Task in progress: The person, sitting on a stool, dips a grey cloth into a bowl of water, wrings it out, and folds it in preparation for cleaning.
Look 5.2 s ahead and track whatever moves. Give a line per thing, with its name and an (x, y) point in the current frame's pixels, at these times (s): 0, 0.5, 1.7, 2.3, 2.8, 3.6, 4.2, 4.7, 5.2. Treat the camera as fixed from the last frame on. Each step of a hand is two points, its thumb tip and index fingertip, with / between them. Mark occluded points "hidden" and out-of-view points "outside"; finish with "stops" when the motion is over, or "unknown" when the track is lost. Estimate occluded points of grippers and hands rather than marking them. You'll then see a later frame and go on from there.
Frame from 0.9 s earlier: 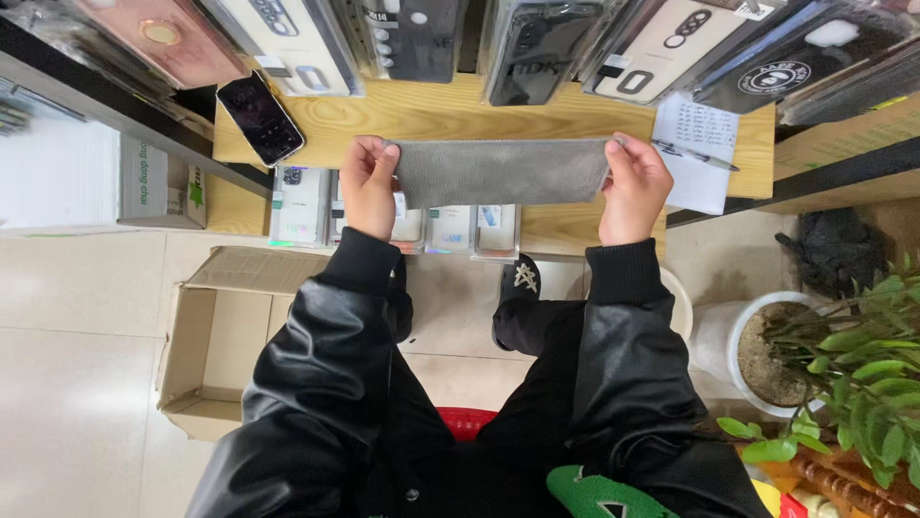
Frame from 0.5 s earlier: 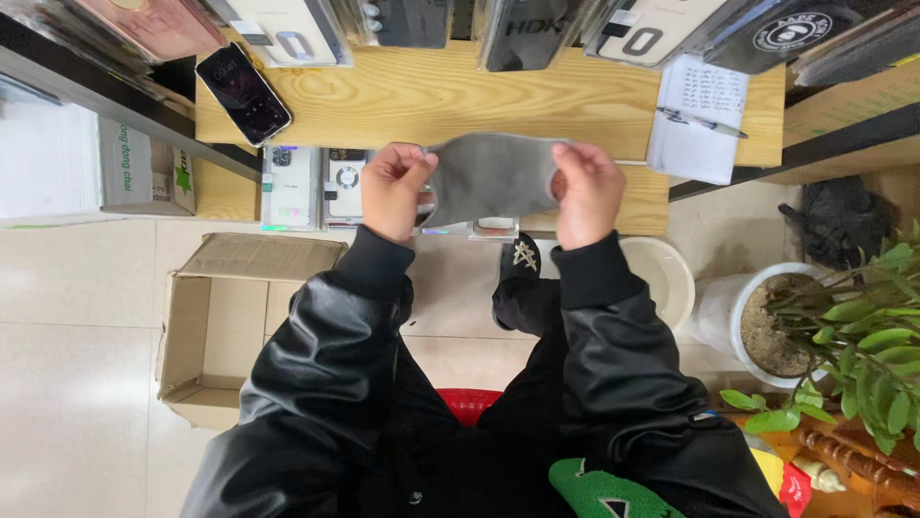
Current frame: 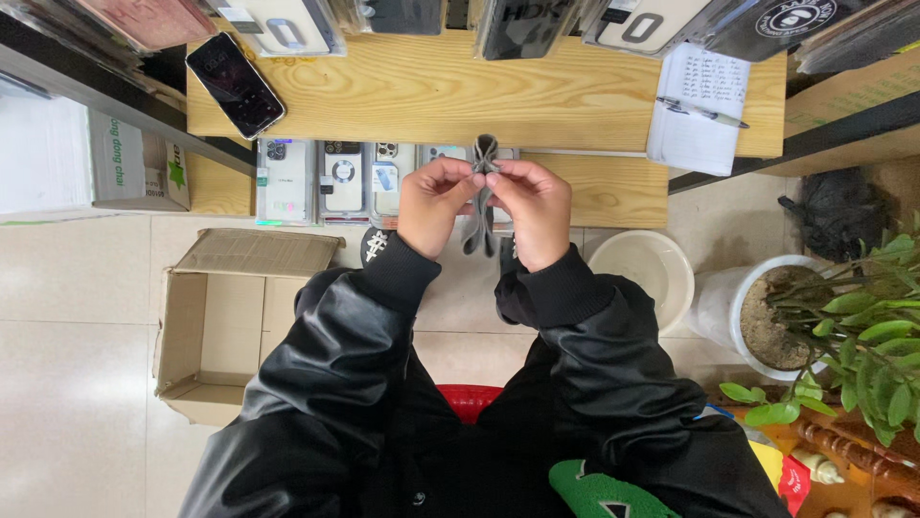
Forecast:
grey cloth: (483, 191) (472, 176) (469, 185) (477, 98) (481, 100) (481, 112) (472, 175) (464, 178) (470, 163)
left hand: (486, 182)/(477, 181) (484, 178)/(472, 168) (418, 151)/(417, 151) (482, 123)/(476, 82) (479, 114)/(467, 70) (465, 153)/(473, 141) (446, 174)/(431, 184) (432, 172)/(449, 148) (422, 159)/(437, 146)
right hand: (488, 182)/(496, 172) (483, 187)/(485, 166) (516, 164)/(522, 140) (480, 117)/(488, 94) (505, 110)/(504, 82) (511, 152)/(502, 140) (505, 194)/(514, 172) (494, 219)/(495, 198) (513, 182)/(533, 161)

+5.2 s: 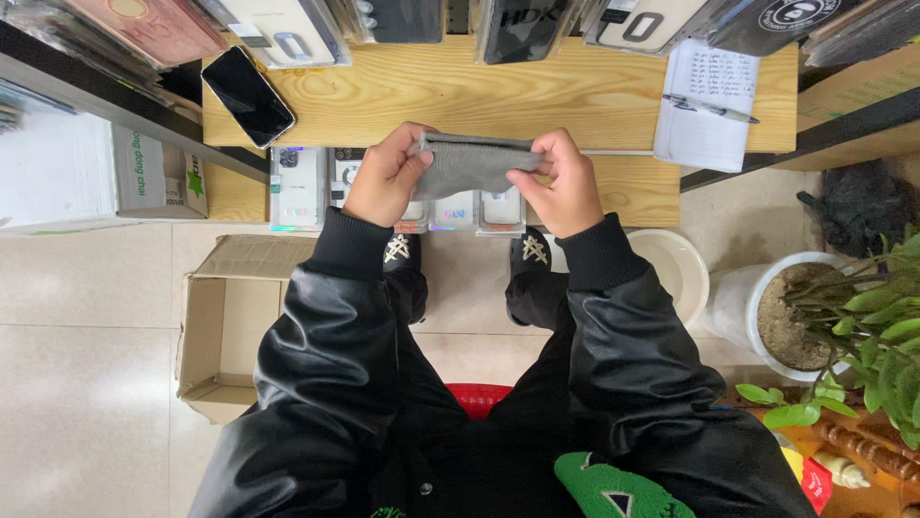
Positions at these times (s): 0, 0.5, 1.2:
grey cloth: (473, 164) (488, 198) (467, 185)
left hand: (425, 161)/(439, 147) (492, 219)/(477, 196) (454, 169)/(453, 147)
right hand: (516, 182)/(535, 160) (490, 200)/(496, 165) (519, 159)/(470, 166)

